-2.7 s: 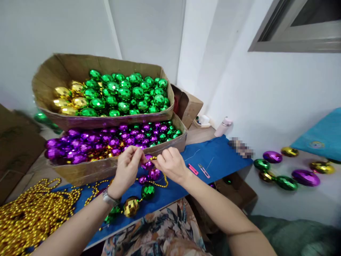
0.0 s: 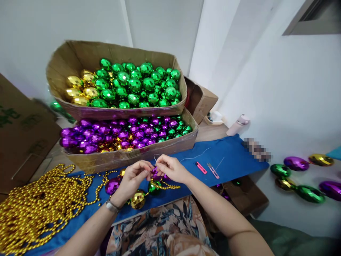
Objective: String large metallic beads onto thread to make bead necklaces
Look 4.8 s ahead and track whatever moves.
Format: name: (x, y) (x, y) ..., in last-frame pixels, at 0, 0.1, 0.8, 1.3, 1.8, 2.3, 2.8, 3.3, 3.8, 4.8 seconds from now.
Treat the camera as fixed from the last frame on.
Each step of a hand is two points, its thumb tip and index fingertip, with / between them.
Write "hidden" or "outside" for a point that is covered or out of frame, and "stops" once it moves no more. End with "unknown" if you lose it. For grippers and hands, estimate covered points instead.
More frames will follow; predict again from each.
necklace of large purple, green and gold beads: (140, 188) (139, 188) (146, 187) (153, 185) (156, 185) (149, 186) (147, 187) (145, 188) (144, 188) (144, 184)
left hand: (150, 169)/(149, 172) (150, 169)/(150, 174) (147, 174)/(155, 165) (131, 176)/(130, 186) (139, 172)/(136, 176) (147, 159)/(158, 161) (149, 164)/(153, 168) (150, 163)/(152, 166) (150, 162)/(151, 164) (137, 164)/(135, 171)
right hand: (156, 164)/(157, 165) (156, 164)/(156, 162) (159, 171)/(159, 177) (171, 155)/(171, 160) (177, 154)/(178, 160) (173, 162)/(170, 163) (156, 166)/(153, 164) (152, 171)/(151, 172) (149, 176)/(150, 172) (178, 152)/(176, 157)

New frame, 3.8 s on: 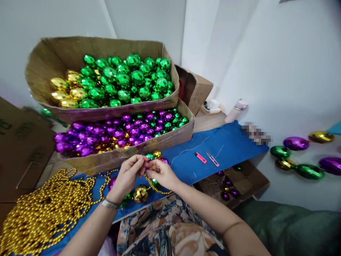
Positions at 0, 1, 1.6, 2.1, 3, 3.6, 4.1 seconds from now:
necklace of large purple, green and gold beads: (142, 184) (141, 180) (145, 179) (147, 183) (151, 178) (148, 181) (148, 179)
pink thread snips: (213, 160) (213, 160) (213, 160) (213, 160) (214, 157) (173, 163) (180, 157)
left hand: (145, 158)/(147, 160) (132, 161)/(131, 169) (136, 169)/(137, 175) (153, 165)/(155, 161) (162, 171)/(165, 163) (162, 171)/(166, 157) (161, 171)/(164, 156)
right hand: (147, 172)/(147, 168) (173, 145)/(172, 150) (163, 151)/(165, 154) (155, 166)/(154, 167) (206, 155)/(204, 153) (175, 163)/(172, 166) (181, 159)/(180, 159)

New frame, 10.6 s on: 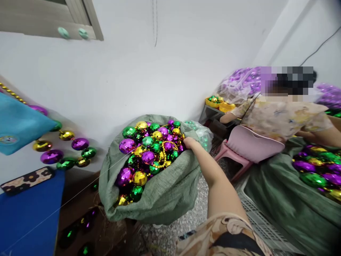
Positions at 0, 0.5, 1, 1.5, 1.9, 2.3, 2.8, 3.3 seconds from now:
long white thread: (64, 203) (64, 203) (64, 203) (64, 203) (64, 203) (37, 231) outside (43, 233)

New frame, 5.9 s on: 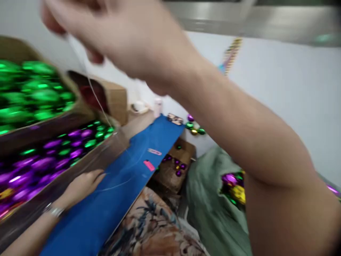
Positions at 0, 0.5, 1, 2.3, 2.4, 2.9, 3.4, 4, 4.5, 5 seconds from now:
long white thread: hidden (84, 211) (64, 233) (68, 248) (73, 238) (71, 240) outside (54, 235) (54, 242) (58, 230)

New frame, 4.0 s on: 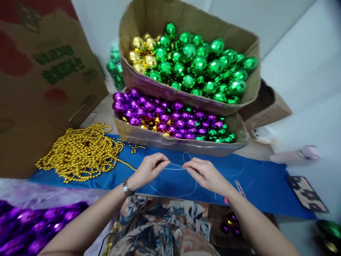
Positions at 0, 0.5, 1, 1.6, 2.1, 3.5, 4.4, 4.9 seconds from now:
long white thread: (177, 169) (174, 171) (177, 166) (185, 153) (165, 157) (187, 163) stops
long strand of small gold beads: (81, 152) (85, 152) (83, 152) (79, 151) (93, 154) (80, 151) (85, 153) (81, 152)
left hand: (170, 163)/(170, 166) (174, 159)/(183, 161) (139, 160)/(144, 157) (118, 153)/(116, 156) (108, 120)/(103, 128) (150, 150)/(149, 155) (73, 115)/(75, 118) unknown
right hand: (188, 170)/(182, 169) (182, 173)/(176, 170) (190, 156)/(184, 153) (217, 135)/(219, 127) (164, 149)/(163, 147) (155, 161)/(154, 144) (146, 161)/(145, 157) (138, 162)/(135, 161)

